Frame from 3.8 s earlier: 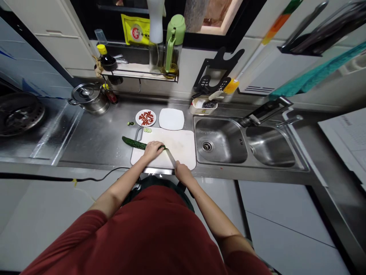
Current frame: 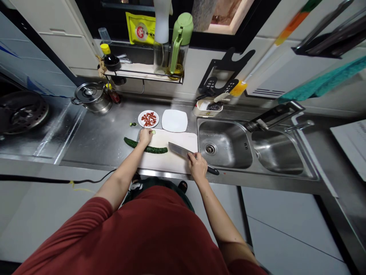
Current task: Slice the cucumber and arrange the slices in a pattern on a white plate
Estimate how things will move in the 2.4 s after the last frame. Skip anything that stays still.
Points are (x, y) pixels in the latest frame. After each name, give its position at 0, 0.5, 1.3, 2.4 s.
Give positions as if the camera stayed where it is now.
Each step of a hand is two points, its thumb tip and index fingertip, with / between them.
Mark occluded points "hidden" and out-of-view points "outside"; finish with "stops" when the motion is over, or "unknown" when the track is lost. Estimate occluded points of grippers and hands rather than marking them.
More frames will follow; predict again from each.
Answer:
steel cleaver with black handle: (192, 157) (192, 156) (185, 156) (173, 159)
left hand: (152, 133)/(153, 131) (152, 134)/(152, 130) (164, 151)/(164, 149) (165, 151)/(167, 149)
right hand: (191, 159)/(189, 153) (193, 158)/(191, 152) (184, 157)/(182, 158) (176, 163)/(175, 162)

